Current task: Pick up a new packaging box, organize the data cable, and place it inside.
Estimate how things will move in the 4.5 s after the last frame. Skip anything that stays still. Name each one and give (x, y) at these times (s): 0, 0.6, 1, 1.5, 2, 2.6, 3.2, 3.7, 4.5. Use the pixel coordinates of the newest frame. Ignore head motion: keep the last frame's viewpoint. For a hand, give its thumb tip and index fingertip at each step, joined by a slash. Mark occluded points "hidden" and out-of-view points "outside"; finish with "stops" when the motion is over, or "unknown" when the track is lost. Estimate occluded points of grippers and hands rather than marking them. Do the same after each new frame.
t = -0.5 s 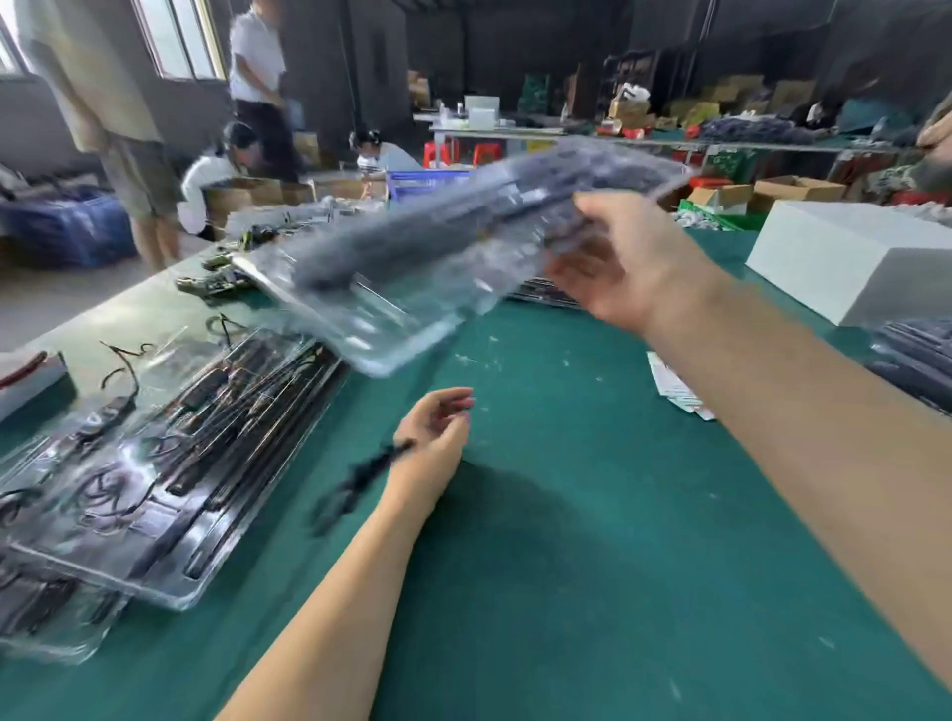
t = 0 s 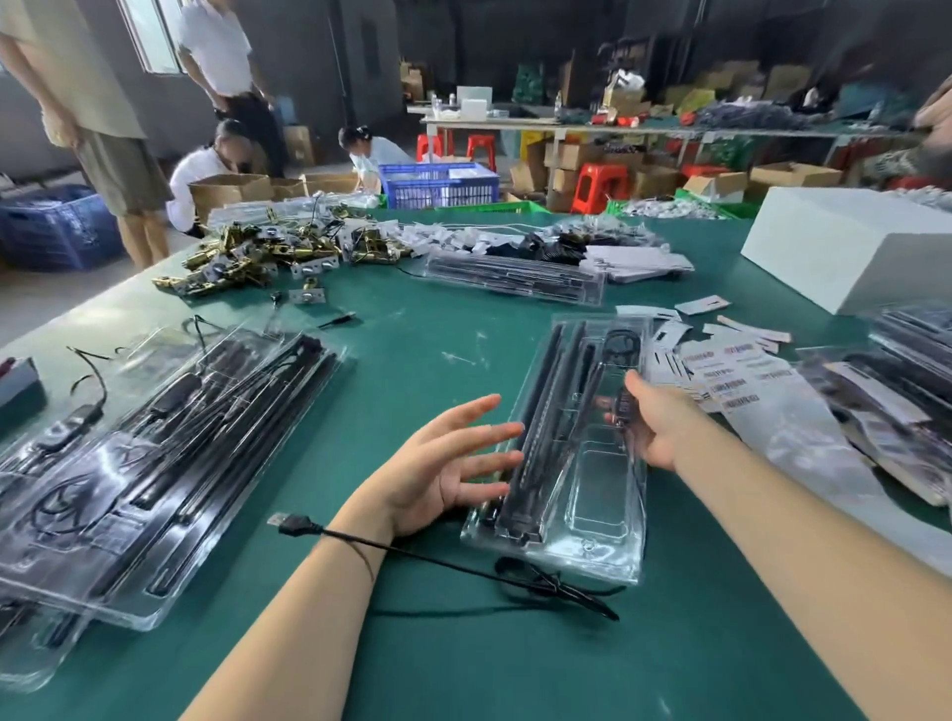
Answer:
clear blister pack of black light rods: (573, 439) (526, 399) (501, 396) (480, 411) stops
black USB cable: (528, 580) (548, 547) (556, 537) (674, 449) (633, 390) (553, 399) (584, 421) (614, 430) (601, 422)
left hand: (497, 435)/(501, 400) (545, 516)/(542, 437) (554, 498)/(531, 427) (482, 431)/(457, 464) (646, 377)/(636, 378) (552, 361)/(567, 353) (570, 393)/(583, 401) (635, 438)/(612, 466) (606, 446)/(584, 366)
right hand: (619, 375)/(611, 390) (574, 401)/(578, 384) (575, 503)/(609, 520) (624, 403)/(636, 390) (609, 326)/(610, 304) (640, 413)/(662, 443) (600, 392)/(591, 371) (617, 404)/(619, 376) (600, 411)/(584, 437)

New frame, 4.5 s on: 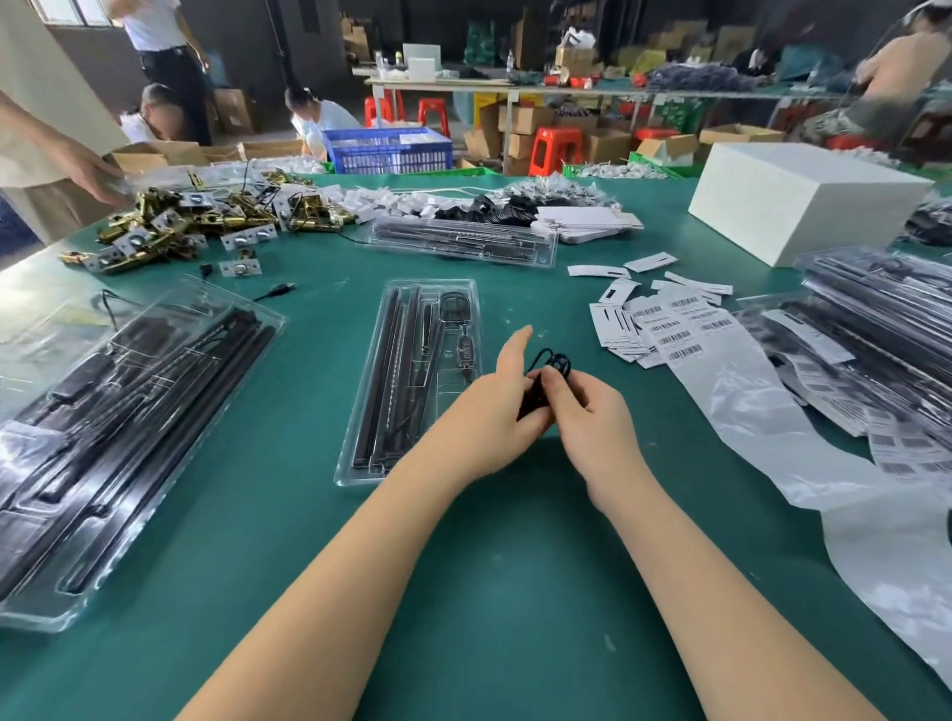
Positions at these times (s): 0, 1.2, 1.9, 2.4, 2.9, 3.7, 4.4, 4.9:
clear blister pack of black light rods: (415, 372) (415, 372) (421, 364) (491, 353) (484, 353) (480, 355) (484, 352) (474, 350)
black USB cable: (544, 378) (539, 379) (551, 390) (560, 382) (542, 382) (544, 375) (472, 423) (464, 431)
left hand: (552, 403)/(528, 323) (528, 394)/(526, 392) (537, 431)/(478, 363) (492, 454)/(480, 393) (483, 446)/(476, 398) (471, 412)/(471, 388) (450, 391)/(439, 387) (452, 392)/(441, 389)
right hand: (544, 368)/(530, 395) (535, 378)/(525, 382) (546, 373)/(542, 391) (564, 365)/(566, 397) (547, 372)/(553, 394) (543, 376)/(553, 396) (494, 424)/(493, 427) (494, 428)/(491, 432)

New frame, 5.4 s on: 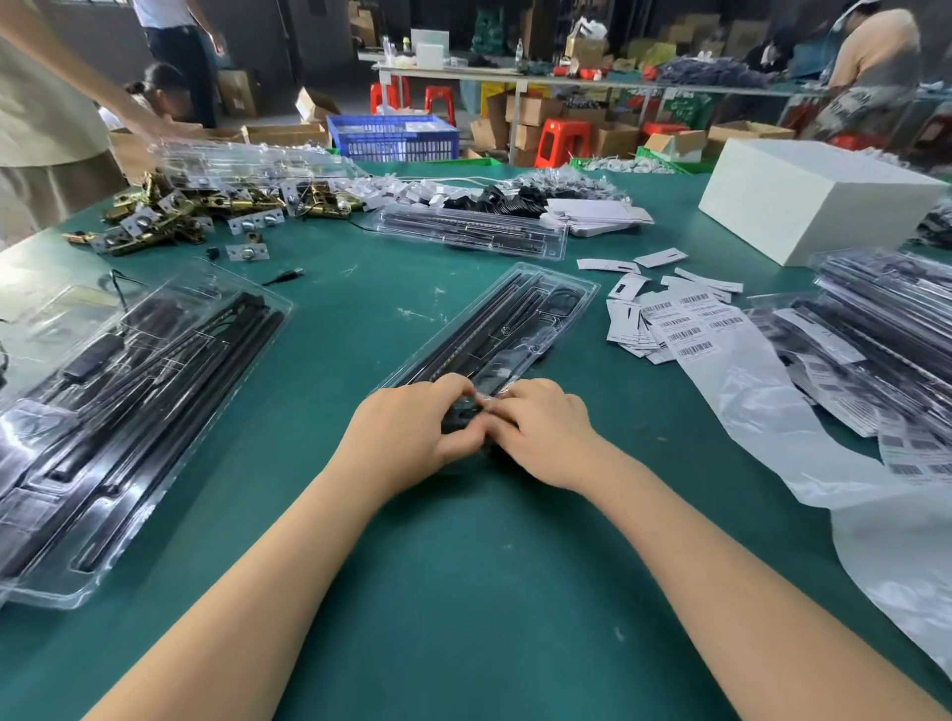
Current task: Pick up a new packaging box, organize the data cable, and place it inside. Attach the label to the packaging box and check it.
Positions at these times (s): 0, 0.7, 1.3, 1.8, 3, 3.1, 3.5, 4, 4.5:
black USB cable: (464, 413) (478, 414) (487, 405) (484, 399) (489, 399) (490, 398) (489, 401) hidden hidden
white product label: hidden hidden hidden hidden (562, 430) (547, 422) (528, 405) (511, 387) (508, 385)
right hand: (474, 419)/(473, 410) (493, 413)/(481, 393) (505, 417)/(498, 384) (586, 347)/(587, 320) (555, 432)/(536, 432) (540, 423)/(522, 420) (521, 401)/(507, 391) (527, 391)/(499, 376) (513, 391)/(499, 369)

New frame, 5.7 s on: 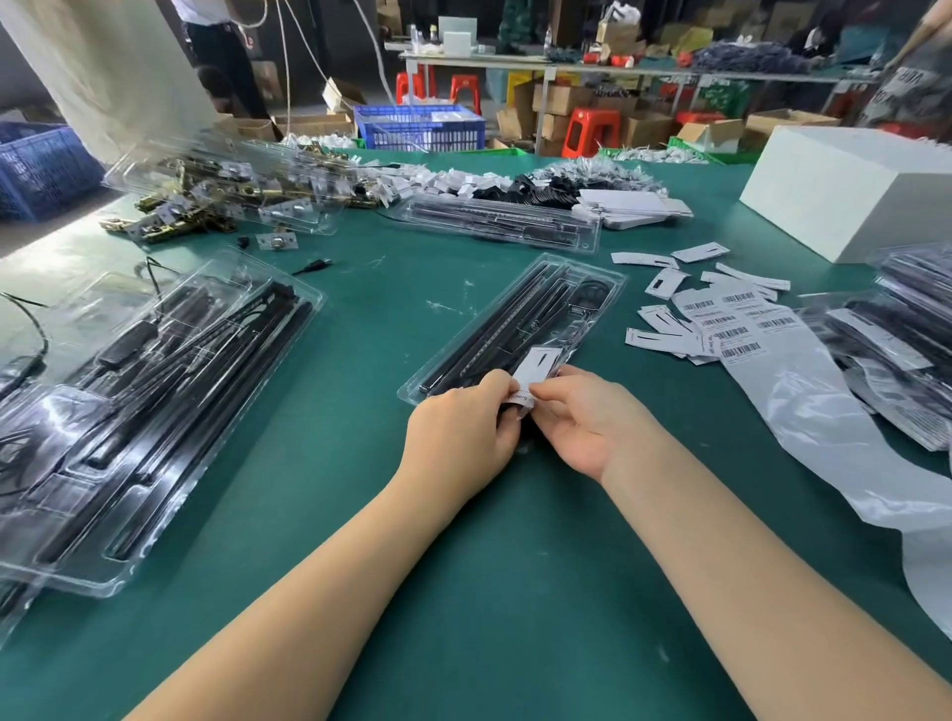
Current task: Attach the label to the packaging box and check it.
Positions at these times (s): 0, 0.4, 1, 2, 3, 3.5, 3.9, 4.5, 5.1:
clear blister pack of black light rods: (519, 332) (519, 330) (520, 333) (522, 335) (445, 279) (439, 282) (440, 284) (431, 271) (429, 267)
white product label: (533, 373) (534, 370) (532, 381) (558, 368) (512, 336) (509, 333) (512, 336) (506, 328) (504, 325)
left hand: (513, 403)/(512, 381) (517, 402)/(510, 380) (540, 449)/(527, 383) (521, 391)/(479, 336) (486, 379)/(458, 357) (486, 376)/(455, 357) (488, 379)/(455, 360) (485, 374)/(450, 356) (485, 371)/(447, 356)
right hand: (529, 397)/(528, 367) (530, 398)/(539, 371) (537, 400)/(561, 381) (564, 376)/(546, 370) (525, 404)/(516, 392) (528, 403)/(539, 397) (525, 406)/(543, 400) (521, 390)/(535, 390) (528, 401)/(530, 387)

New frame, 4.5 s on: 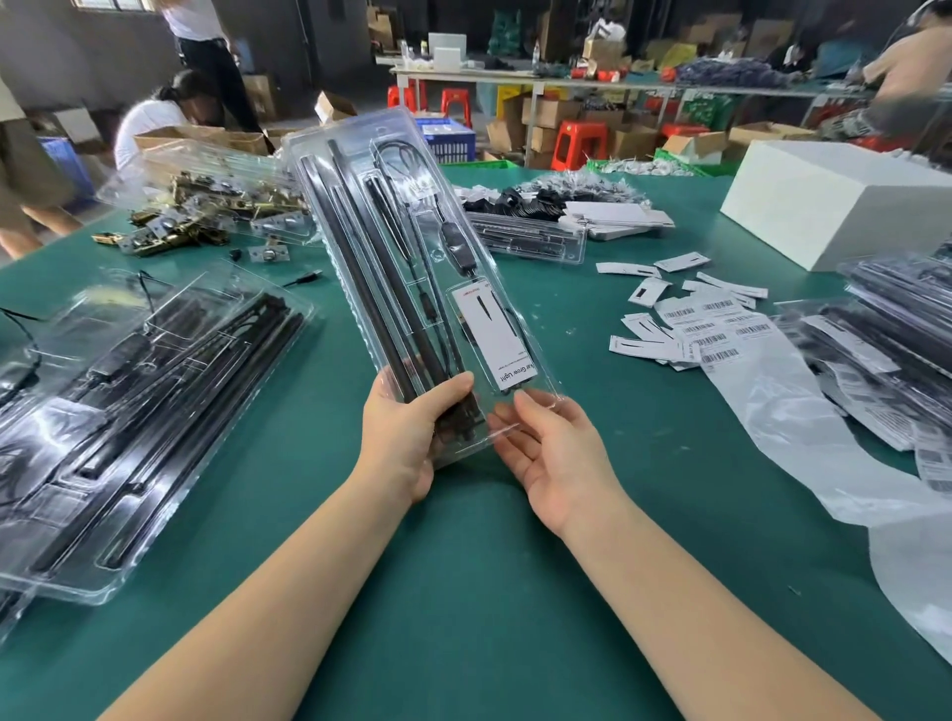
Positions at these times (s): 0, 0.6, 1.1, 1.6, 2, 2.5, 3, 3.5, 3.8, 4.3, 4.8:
clear blister pack of black light rods: (419, 282) (417, 278) (427, 277) (423, 279) (468, 308) (507, 327) (507, 325) (505, 324) (502, 331) (497, 330) (508, 339)
white product label: (492, 336) (491, 333) (501, 341) (500, 342) (514, 355) (542, 395) (544, 395) (542, 398) (540, 400) (536, 389) (542, 394)
left hand: (473, 381)/(439, 364) (473, 378)/(436, 364) (477, 384)/(440, 366) (479, 386)/(441, 371) (483, 394)/(459, 379) (501, 431)/(481, 403) (502, 426)/(479, 399) (504, 427)/(478, 398) (502, 426)/(480, 399) (500, 421)/(475, 396) (500, 426)/(483, 406)
right hand: (507, 396)/(521, 396) (515, 407)/(516, 394) (518, 412)/(526, 403) (521, 419)/(533, 407) (557, 355)/(550, 369) (569, 360)/(571, 404) (569, 368)/(575, 358) (562, 378)/(565, 388) (557, 389)/(558, 408) (560, 377)/(566, 379) (563, 365)/(556, 404)

